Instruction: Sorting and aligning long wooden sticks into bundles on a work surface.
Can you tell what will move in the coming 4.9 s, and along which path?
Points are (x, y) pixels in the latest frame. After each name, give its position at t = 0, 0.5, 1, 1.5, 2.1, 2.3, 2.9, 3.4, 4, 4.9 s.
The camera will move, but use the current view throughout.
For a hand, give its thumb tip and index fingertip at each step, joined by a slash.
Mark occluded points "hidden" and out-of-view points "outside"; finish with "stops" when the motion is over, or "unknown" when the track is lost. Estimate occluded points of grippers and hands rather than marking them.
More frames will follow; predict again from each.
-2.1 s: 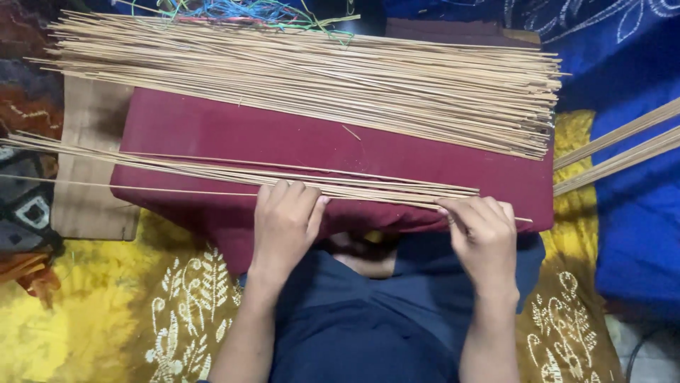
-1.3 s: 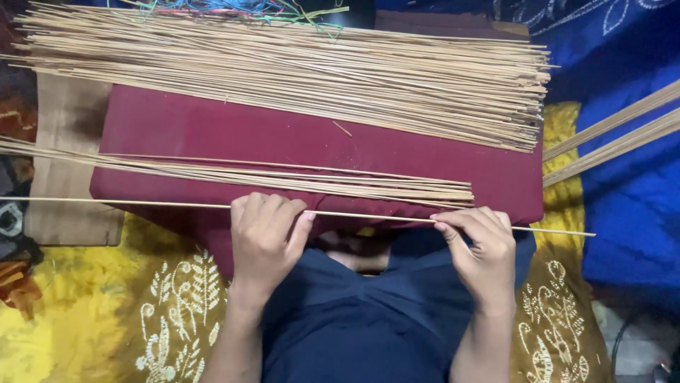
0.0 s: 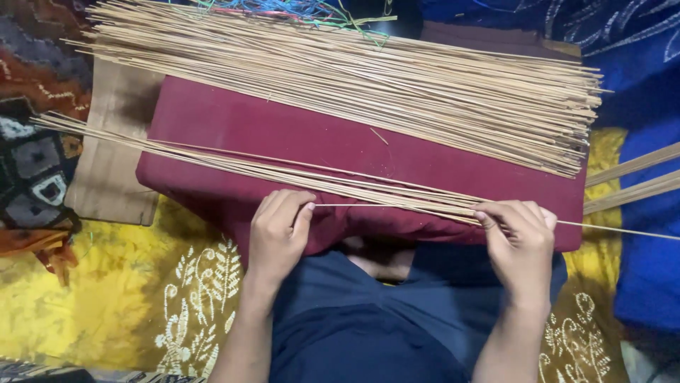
single long wooden stick: (515, 218) (526, 226) (518, 224) (439, 222) (396, 224) (364, 202) (317, 202) (259, 198) (246, 191) (304, 216)
left hand: (315, 203)/(317, 201) (320, 212)/(314, 212) (313, 213)/(303, 195) (322, 204)/(315, 202) (373, 218)/(365, 215) (331, 197)/(323, 196) (342, 200)/(335, 197) (347, 202)/(337, 198) (355, 206)/(349, 202) (365, 211)/(349, 213)
right hand: (477, 210)/(474, 210) (435, 219)/(434, 222) (437, 219)/(436, 220) (426, 219)/(424, 221) (408, 223)/(402, 220) (446, 218)/(444, 217) (468, 227)/(467, 224) (465, 226)/(463, 227) (473, 236)/(475, 223) (464, 232)/(460, 232)

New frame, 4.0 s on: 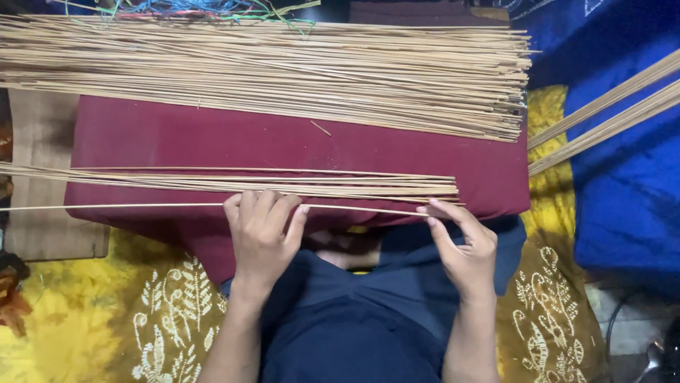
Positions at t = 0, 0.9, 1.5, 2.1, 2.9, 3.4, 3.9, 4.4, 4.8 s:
single long wooden stick: (186, 205) (255, 222) (335, 222) (357, 223) (308, 208) (244, 204) hidden hidden hidden
left hand: (308, 204)/(301, 200) (317, 207)/(303, 211) (324, 218)/(320, 216) (281, 223)/(278, 224) (306, 204)/(298, 204) (332, 206)/(322, 202) (293, 189)/(291, 188) (309, 204)/(296, 184) (310, 198)/(292, 179)
right hand: (430, 217)/(429, 203) (421, 214)/(417, 214) (395, 218)/(391, 219) (419, 227)/(417, 219) (387, 206)/(388, 210) (381, 205)/(380, 204) (434, 195)/(430, 188) (435, 213)/(434, 201) (444, 202)/(438, 196)

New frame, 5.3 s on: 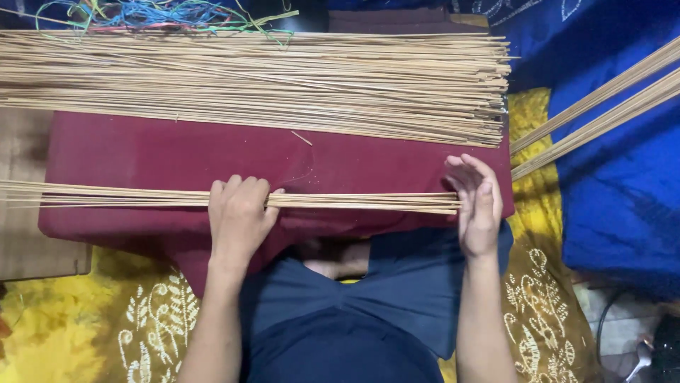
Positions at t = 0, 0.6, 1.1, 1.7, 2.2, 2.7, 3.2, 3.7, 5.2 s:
small bundle of wooden sticks: (202, 198) (198, 195) (202, 192) (210, 188) (208, 190) (209, 184) (209, 185) (209, 186) (199, 182)
left hand: (286, 193)/(264, 201) (289, 196)/(273, 198) (367, 214)/(358, 208) (392, 198)/(388, 207) (368, 195)/(363, 209) (371, 205)/(363, 209) (379, 196)/(376, 195) (369, 196)/(369, 200) (286, 182)/(290, 171)
right hand: (487, 180)/(466, 155) (403, 206)/(397, 193) (404, 201)/(398, 193) (405, 201)/(399, 191) (403, 201)/(397, 192) (404, 198)/(398, 196) (402, 197)/(396, 196) (401, 198)/(396, 196) (405, 193)/(397, 195)

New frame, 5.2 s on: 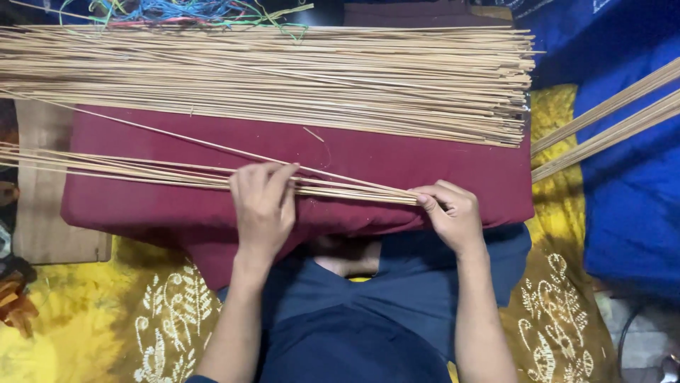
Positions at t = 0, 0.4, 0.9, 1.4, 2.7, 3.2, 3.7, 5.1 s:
small bundle of wooden sticks: (210, 178) (208, 182) (215, 179) (208, 183) (193, 185) (196, 187) (188, 190) (196, 189)
left hand: (295, 179)/(299, 168) (376, 210)/(365, 204) (372, 196)/(368, 209) (303, 202)/(281, 156) (290, 197)/(275, 183) (288, 197)/(277, 175) (286, 200)/(273, 186) (301, 198)/(290, 188)
right hand: (416, 193)/(408, 196) (412, 192)/(407, 197) (412, 194)/(406, 197) (414, 196)/(405, 196) (489, 170)/(435, 140) (410, 198)/(395, 191) (450, 171)/(416, 167) (408, 205)/(409, 197)

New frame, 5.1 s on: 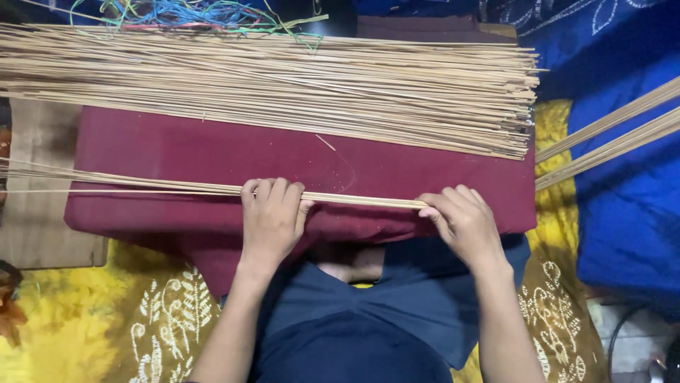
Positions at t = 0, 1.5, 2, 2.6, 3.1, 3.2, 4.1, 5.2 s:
single long wooden stick: hidden hidden (275, 133) (270, 128) (243, 183) (226, 211) (201, 196) (221, 197)
left hand: (314, 200)/(302, 189) (314, 141)/(314, 132) (310, 139)/(303, 137) (313, 131)/(307, 131) (265, 183)/(263, 178) (313, 203)/(310, 199) (364, 209)/(359, 200) (321, 198)/(315, 198)
right hand: (420, 208)/(420, 200) (418, 159)/(415, 146) (423, 157)/(420, 152) (434, 152)/(429, 145) (441, 185)/(445, 184) (412, 196)/(416, 197) (419, 213)/(412, 212) (429, 209)/(423, 206)

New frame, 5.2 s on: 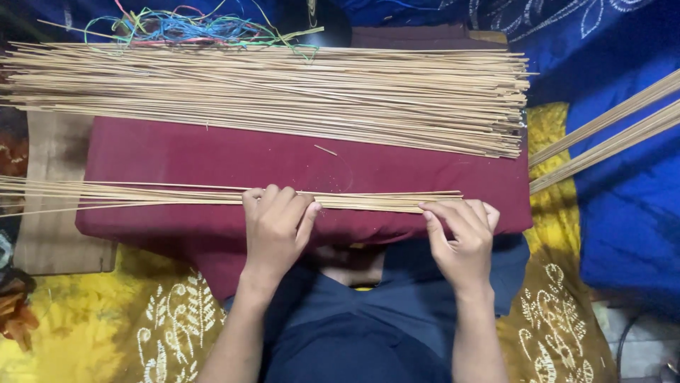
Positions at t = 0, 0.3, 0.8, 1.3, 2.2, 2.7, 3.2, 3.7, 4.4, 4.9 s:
single long wooden stick: (223, 202) (242, 210) (228, 218) (229, 221) (267, 215) (304, 221) (295, 236) (193, 251) (245, 229) (290, 221)
left hand: (320, 201)/(314, 201) (331, 208)/(324, 206) (338, 215)/(329, 212) (337, 217)/(329, 215) (301, 211)/(297, 211) (318, 217)/(309, 216) (304, 234)/(291, 234) (352, 252)/(344, 251) (314, 226)/(299, 225) (338, 219)/(328, 220)
right hand: (425, 209)/(419, 207) (386, 213)/(387, 206) (388, 210)/(389, 214) (432, 204)/(422, 218) (428, 209)/(421, 212) (397, 217)/(396, 221) (367, 235)/(365, 235) (352, 256)/(355, 256) (404, 232)/(399, 233) (399, 225)/(399, 225)

